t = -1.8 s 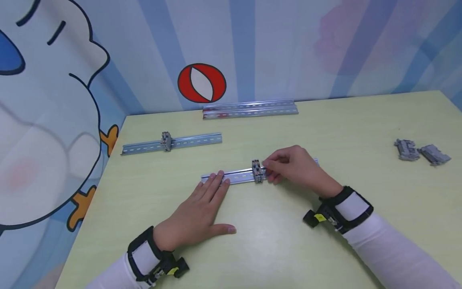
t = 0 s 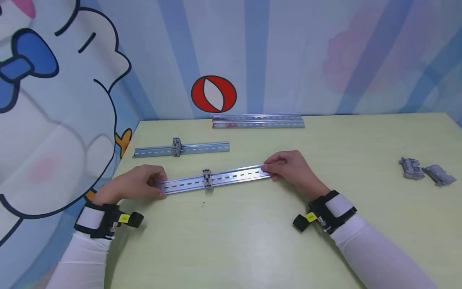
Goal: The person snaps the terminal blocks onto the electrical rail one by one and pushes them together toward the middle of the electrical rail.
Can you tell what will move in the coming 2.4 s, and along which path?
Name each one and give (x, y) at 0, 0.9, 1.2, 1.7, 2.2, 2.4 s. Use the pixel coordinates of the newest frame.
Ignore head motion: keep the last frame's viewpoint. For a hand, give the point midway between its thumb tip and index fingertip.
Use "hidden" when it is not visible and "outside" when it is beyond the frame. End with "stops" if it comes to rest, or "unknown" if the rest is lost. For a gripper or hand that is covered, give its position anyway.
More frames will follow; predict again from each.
metal DIN rail with mounted grey blocks: (213, 179) (185, 163) stops
grey terminal block: (210, 178) (183, 162) (184, 159) (183, 158) hidden hidden
left hand: (171, 187) (148, 167) (148, 165) (170, 148) (211, 133) unknown
right hand: (260, 165) (231, 151) (232, 151) (241, 144) (292, 128) unknown

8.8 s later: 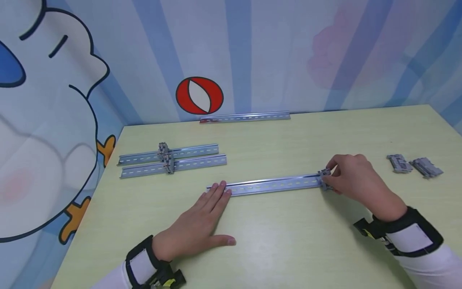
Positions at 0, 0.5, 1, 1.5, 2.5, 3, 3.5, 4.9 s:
grey terminal block: (325, 179) (322, 177) (320, 176) (321, 177) (312, 178) (297, 180) (281, 181) (259, 183)
right hand: (316, 173) (315, 172) (312, 171) (312, 171) (305, 172) (292, 174) (277, 175) (254, 175)

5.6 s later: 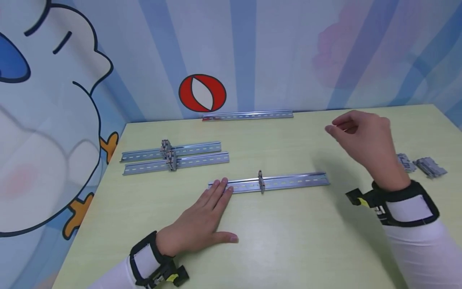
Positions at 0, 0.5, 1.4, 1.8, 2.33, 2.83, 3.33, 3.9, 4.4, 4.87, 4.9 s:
grey terminal block: (405, 162) (405, 162) (398, 160) (397, 158) (389, 160) (368, 162) (349, 169) (332, 175) (328, 177) stops
right hand: (322, 129) (383, 120) (390, 161) (388, 161) (377, 157) (353, 159) (335, 165) (321, 170) (318, 173) stops

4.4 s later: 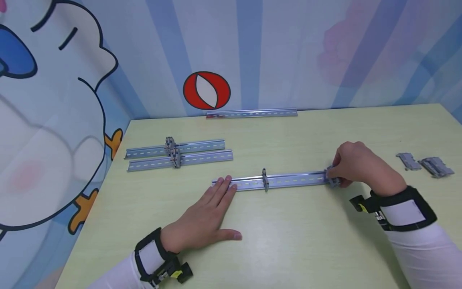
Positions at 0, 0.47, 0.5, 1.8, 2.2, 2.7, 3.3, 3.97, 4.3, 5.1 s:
grey terminal block: (333, 177) (331, 175) (331, 174) (326, 172) (327, 171) (326, 170) (317, 171) (306, 173) (298, 173) (278, 175)
right hand: (322, 172) (322, 169) (322, 169) (318, 168) (318, 166) (316, 166) (307, 167) (298, 168) (291, 169) (273, 171)

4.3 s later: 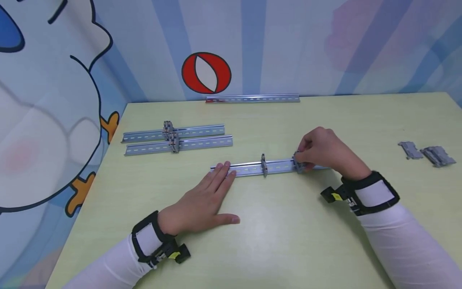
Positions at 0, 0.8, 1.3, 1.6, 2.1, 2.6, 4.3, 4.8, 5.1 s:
grey terminal block: (298, 162) (278, 164) (275, 164) (268, 165) stops
grey terminal block: (411, 150) (411, 150) (411, 150) (411, 150) (411, 150) (411, 150) hidden (390, 140) (376, 144)
right hand: (292, 157) (273, 159) (271, 163) (266, 163) (264, 164) (286, 144) unknown

